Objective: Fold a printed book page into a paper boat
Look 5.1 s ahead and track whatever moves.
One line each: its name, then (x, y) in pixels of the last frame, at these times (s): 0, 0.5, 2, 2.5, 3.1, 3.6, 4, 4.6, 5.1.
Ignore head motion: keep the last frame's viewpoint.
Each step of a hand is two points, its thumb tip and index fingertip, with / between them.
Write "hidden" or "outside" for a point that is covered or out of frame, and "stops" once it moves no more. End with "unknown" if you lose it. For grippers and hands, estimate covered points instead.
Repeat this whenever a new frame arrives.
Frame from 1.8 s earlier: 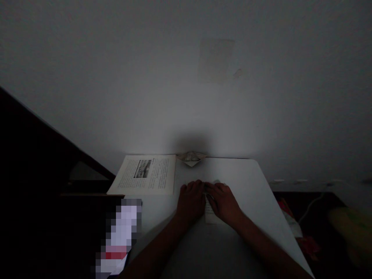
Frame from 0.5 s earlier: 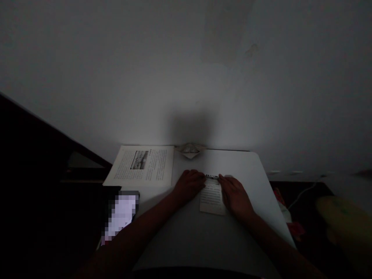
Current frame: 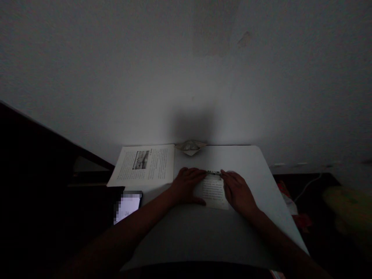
folded printed book page: (214, 191) (215, 190) (216, 188) (216, 192) (217, 184) (208, 189) (208, 191) (204, 192) (202, 190)
left hand: (206, 205)/(208, 175) (209, 214)/(208, 178) (199, 192)/(202, 185) (192, 185)/(192, 180) (214, 207)/(215, 200) (205, 202)/(212, 192) (202, 201)/(211, 193) (194, 203)/(199, 190) (192, 201)/(197, 193)
right hand: (226, 185)/(219, 175) (226, 184)/(219, 174) (236, 179)/(233, 177) (235, 180)/(237, 177) (242, 184)/(246, 182) (228, 208)/(224, 203) (227, 214)/(219, 207) (218, 218)/(213, 213) (214, 214)/(211, 210)

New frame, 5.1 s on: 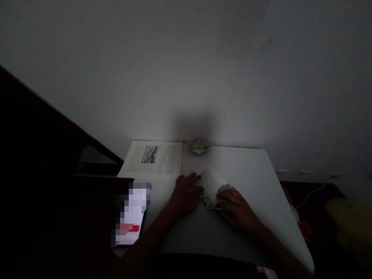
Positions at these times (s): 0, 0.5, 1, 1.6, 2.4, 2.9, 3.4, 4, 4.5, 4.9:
folded printed book page: (209, 188) (209, 188) (210, 188) (210, 186) (209, 184) (209, 185) (209, 185) (210, 178) stops
left hand: (199, 196)/(204, 190) (197, 197)/(204, 190) (198, 197)/(204, 190) (198, 197)/(204, 189) (199, 198)/(201, 193) (202, 200)/(201, 196) (202, 199)/(201, 196) (205, 198)/(208, 189) (216, 209)/(214, 191) (217, 210)/(213, 191)
right hand: (220, 210)/(217, 207) (221, 211)/(217, 207) (221, 211)/(218, 208) (222, 205)/(218, 203) (219, 194)/(220, 196) (218, 190)/(222, 193) (219, 188)/(222, 192) (220, 183)/(224, 189) stops

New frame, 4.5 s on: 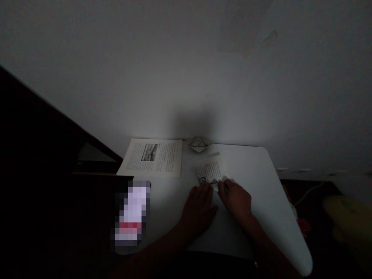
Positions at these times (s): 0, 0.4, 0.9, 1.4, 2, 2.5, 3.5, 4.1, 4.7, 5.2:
left hand: (215, 207)/(214, 189) (217, 208)/(213, 189) (215, 206)/(212, 189) (216, 207)/(213, 189) (215, 207)/(213, 189) (215, 206)/(213, 189) (214, 207)/(211, 188) (204, 199)/(202, 186) stops

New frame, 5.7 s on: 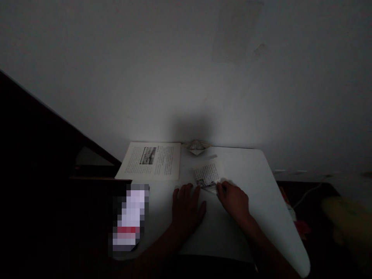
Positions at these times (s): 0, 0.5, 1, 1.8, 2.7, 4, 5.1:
left hand: (203, 202)/(200, 188) (203, 204)/(205, 190) stops
right hand: (219, 183)/(222, 191) (218, 184)/(222, 191) (218, 184)/(222, 191) (218, 184)/(221, 191) (216, 184)/(222, 190) (224, 197)/(233, 198) (207, 202)/(204, 186)

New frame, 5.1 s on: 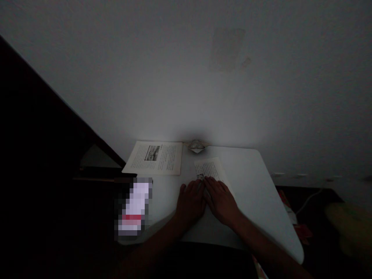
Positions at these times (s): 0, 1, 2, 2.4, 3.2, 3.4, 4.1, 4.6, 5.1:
left hand: (204, 197)/(206, 184) (204, 197)/(206, 182) (207, 191)/(207, 178) (208, 183)/(206, 169) (204, 174)/(204, 167) (204, 178)/(204, 175) (208, 181)/(207, 179) (206, 180)/(201, 174) (202, 179)/(199, 174)
right hand: (206, 195)/(204, 181) (216, 190)/(213, 177) (214, 191)/(210, 178) (214, 191)/(210, 178) (216, 187)/(213, 177) (216, 186)/(213, 177) (209, 176)/(210, 177) (211, 177)/(211, 176) (219, 176)/(220, 176)

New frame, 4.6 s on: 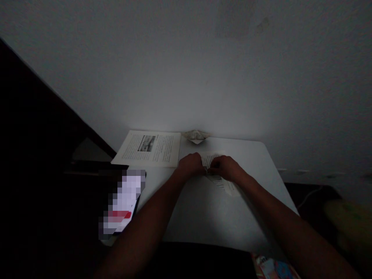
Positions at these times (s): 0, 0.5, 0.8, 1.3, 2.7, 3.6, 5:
left hand: (205, 173)/(199, 167) (201, 172)/(197, 167) (200, 173)/(197, 166) (203, 172)/(197, 165) (201, 173)/(197, 166) (201, 172)/(198, 168) (208, 184)/(212, 174)
right hand: (210, 170)/(211, 169) (220, 169)/(220, 169) (221, 168)/(221, 169) (206, 173)/(205, 174) (224, 189)/(224, 189) (210, 187)/(208, 172) (215, 185)/(211, 180)

